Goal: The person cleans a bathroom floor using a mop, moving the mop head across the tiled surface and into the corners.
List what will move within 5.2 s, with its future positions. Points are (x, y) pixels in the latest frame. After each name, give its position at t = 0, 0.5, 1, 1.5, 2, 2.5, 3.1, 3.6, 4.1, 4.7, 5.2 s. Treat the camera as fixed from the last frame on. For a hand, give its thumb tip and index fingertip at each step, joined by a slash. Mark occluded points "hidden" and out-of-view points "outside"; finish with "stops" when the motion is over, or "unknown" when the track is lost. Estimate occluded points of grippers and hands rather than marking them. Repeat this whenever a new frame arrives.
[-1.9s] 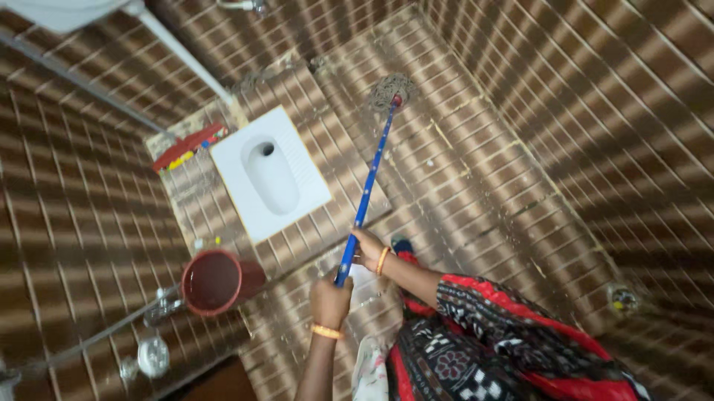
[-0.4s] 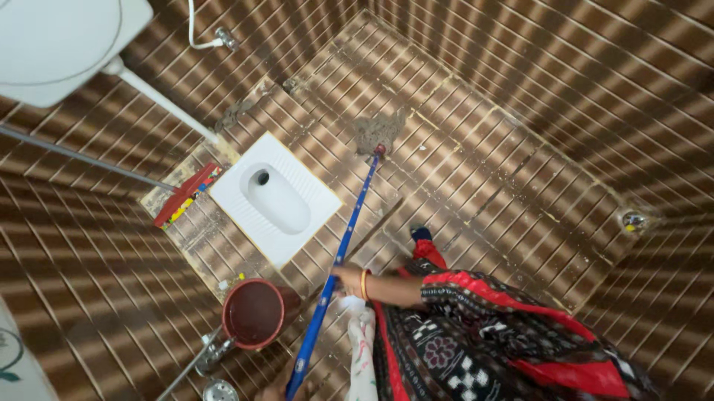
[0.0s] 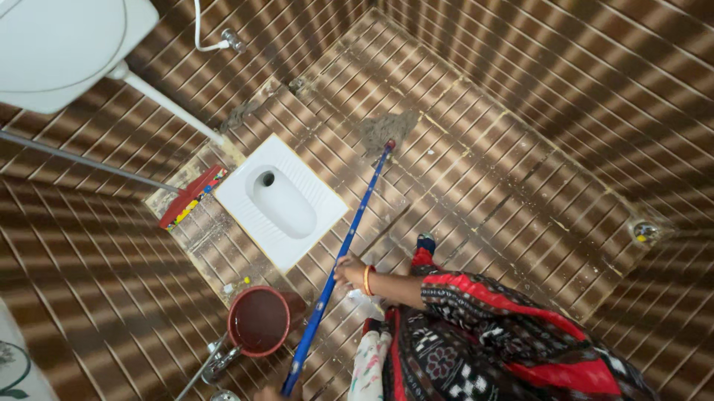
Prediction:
blue-handled string mop: (351, 232) (390, 106) (411, 97) (376, 208) (355, 272) (397, 196) (449, 135) (418, 247) (402, 302) (441, 181) (458, 185)
left hand: (302, 382)/(291, 366) (373, 189)/(370, 183) (421, 181)/(404, 170) (351, 326)/(344, 307) outside/(284, 382) (357, 311)/(353, 297) (453, 226)/(445, 214) (400, 375)/(388, 362) outside (421, 260)/(414, 249) (458, 265)/(445, 245)
right hand: (333, 275)/(336, 263) (397, 203)/(394, 205) (423, 174)/(415, 176) (365, 237)/(359, 245) (328, 294)/(329, 296) (377, 246)/(375, 248) (452, 205)/(442, 210) (395, 251)/(392, 257) (371, 310)/(373, 314) (443, 255)/(435, 252) (464, 271)/(454, 264)

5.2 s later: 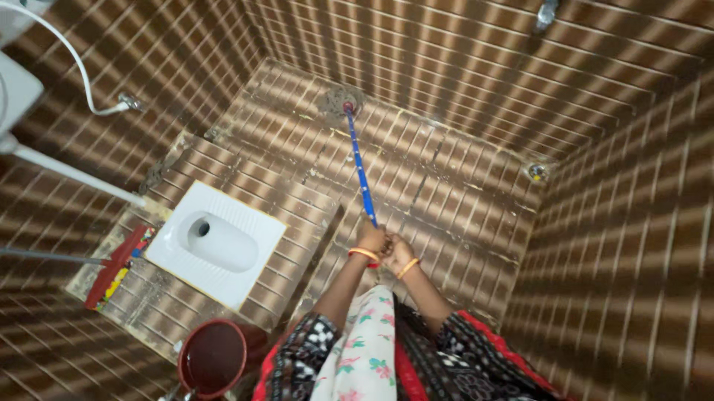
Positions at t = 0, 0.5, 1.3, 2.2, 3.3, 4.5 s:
blue-handled string mop: (358, 159) (332, 267) (318, 259) (378, 176) (363, 225) (358, 240)
left hand: (382, 228)/(367, 216) (316, 398)/(304, 353) (246, 397)/(241, 370) (372, 250)/(359, 231) (353, 318)/(343, 305) (380, 349)/(375, 319)
right hand: (388, 231)/(379, 229) (334, 280)/(319, 293) (280, 305)/(276, 308) (362, 218)/(362, 224) (345, 276)/(352, 287) (372, 280)/(374, 294)

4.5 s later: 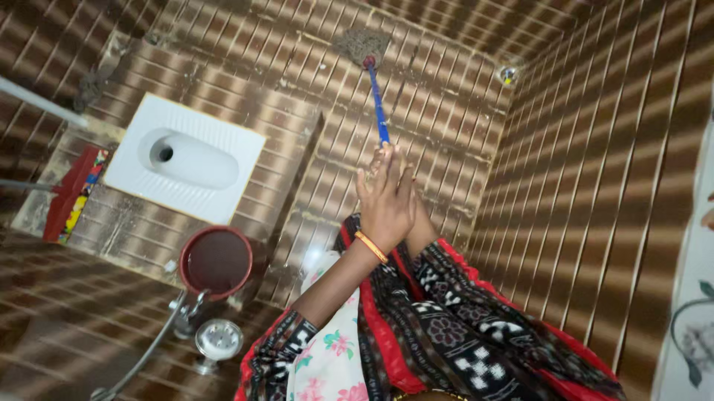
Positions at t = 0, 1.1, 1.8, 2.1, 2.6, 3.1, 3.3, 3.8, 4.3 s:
blue-handled string mop: (377, 100) (392, 56) (404, 78) (399, 156) (398, 148) (423, 69) (428, 63) (416, 128) (379, 185)
left hand: (415, 194)/(409, 166) (378, 133)/(374, 114) (429, 149)/(415, 146) (433, 257)/(415, 254) (414, 238)/(423, 231) (434, 146)/(434, 142) (438, 142)/(435, 140) (440, 233)/(426, 232) (371, 292)/(359, 290)
right hand: (385, 152)/(388, 165) (365, 100)/(367, 103) (397, 97)/(398, 104) (398, 174)/(396, 178) (384, 175)/(385, 183) (405, 105)/(401, 107) (416, 100)/(407, 101) (403, 160)/(399, 165) (357, 200)/(360, 204)

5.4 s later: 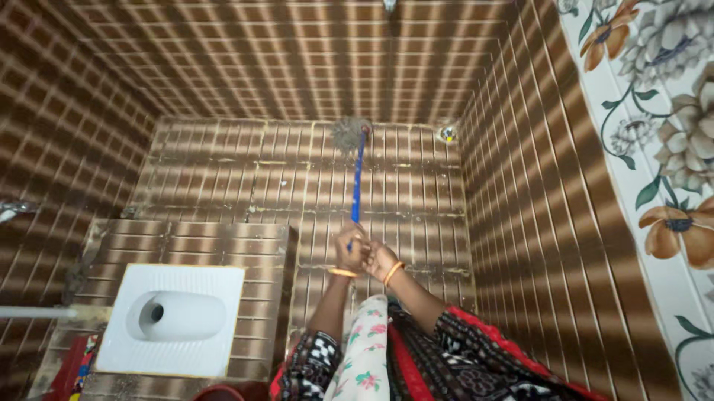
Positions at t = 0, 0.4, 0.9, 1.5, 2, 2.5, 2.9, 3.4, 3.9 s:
blue-handled string mop: (357, 180) (353, 260) (324, 349) (369, 240) (400, 169) (375, 269) (333, 355) (355, 276) (432, 165)
left hand: (358, 237)/(360, 242) (367, 366)/(365, 371) outside (345, 335)/(353, 335) (393, 225)/(394, 232) (379, 395)/outside outside outside/(283, 398) (429, 215)/(426, 218)
right hand: (367, 238)/(357, 237) (368, 270)/(348, 280) (311, 335)/(313, 339) (378, 280)/(375, 278) (447, 259)/(442, 258) (377, 299)/(357, 304) (319, 342)/(314, 349) (343, 302)/(346, 294) (455, 273)/(453, 271)

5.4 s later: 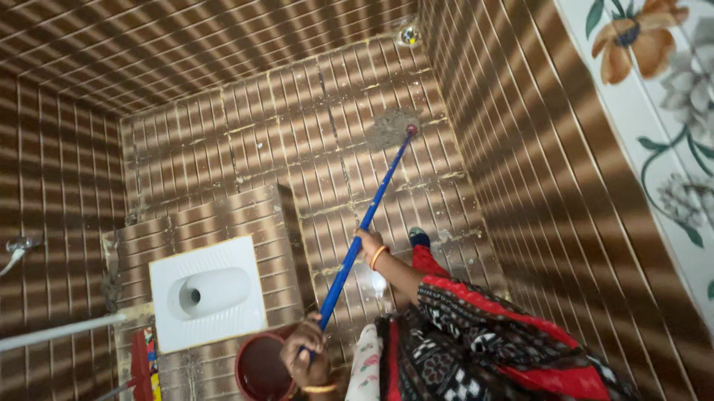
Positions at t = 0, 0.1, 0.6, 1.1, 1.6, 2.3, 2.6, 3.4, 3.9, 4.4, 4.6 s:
blue-handled string mop: (367, 219) (373, 201) (403, 122) (385, 212) (370, 235) (372, 89) (368, 64) (344, 241) (355, 179) (344, 53) (345, 52)
left hand: (305, 355)/(313, 350) (312, 312)/(323, 311) (374, 205)/(381, 211) (367, 324)/(363, 329) (381, 379)/(381, 372) (387, 178)/(388, 177) (366, 120)/(366, 127) (298, 371)/(313, 374) (371, 280)/(368, 286) (342, 104)/(350, 109) (335, 112)/(343, 118)
right hand: (353, 230)/(353, 232) (359, 210)/(360, 212) (391, 164)/(400, 155) (364, 215)/(365, 218) (362, 246)/(365, 248) (389, 161)/(382, 164) (408, 163)/(400, 161) (327, 238)/(326, 243) (349, 200)/(350, 204) (405, 155)/(399, 156) (403, 155)/(398, 156)

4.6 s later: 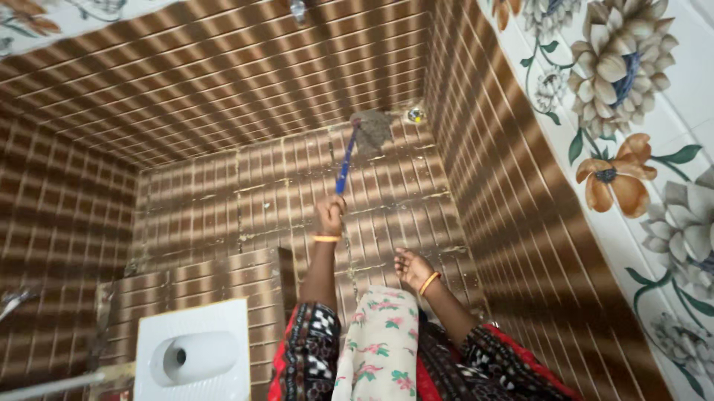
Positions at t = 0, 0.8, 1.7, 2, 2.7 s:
blue-handled string mop: (348, 156) (344, 354) (352, 221) (336, 184) (354, 296)
left hand: (335, 207)/(342, 213) outside (385, 305)/(380, 298) (361, 258)/(362, 255) (385, 396)/(387, 392)
right hand: (400, 246)/(395, 246) (346, 317)/(340, 326) (354, 217)/(354, 223) (348, 220)/(341, 211) (383, 340)/(380, 344)

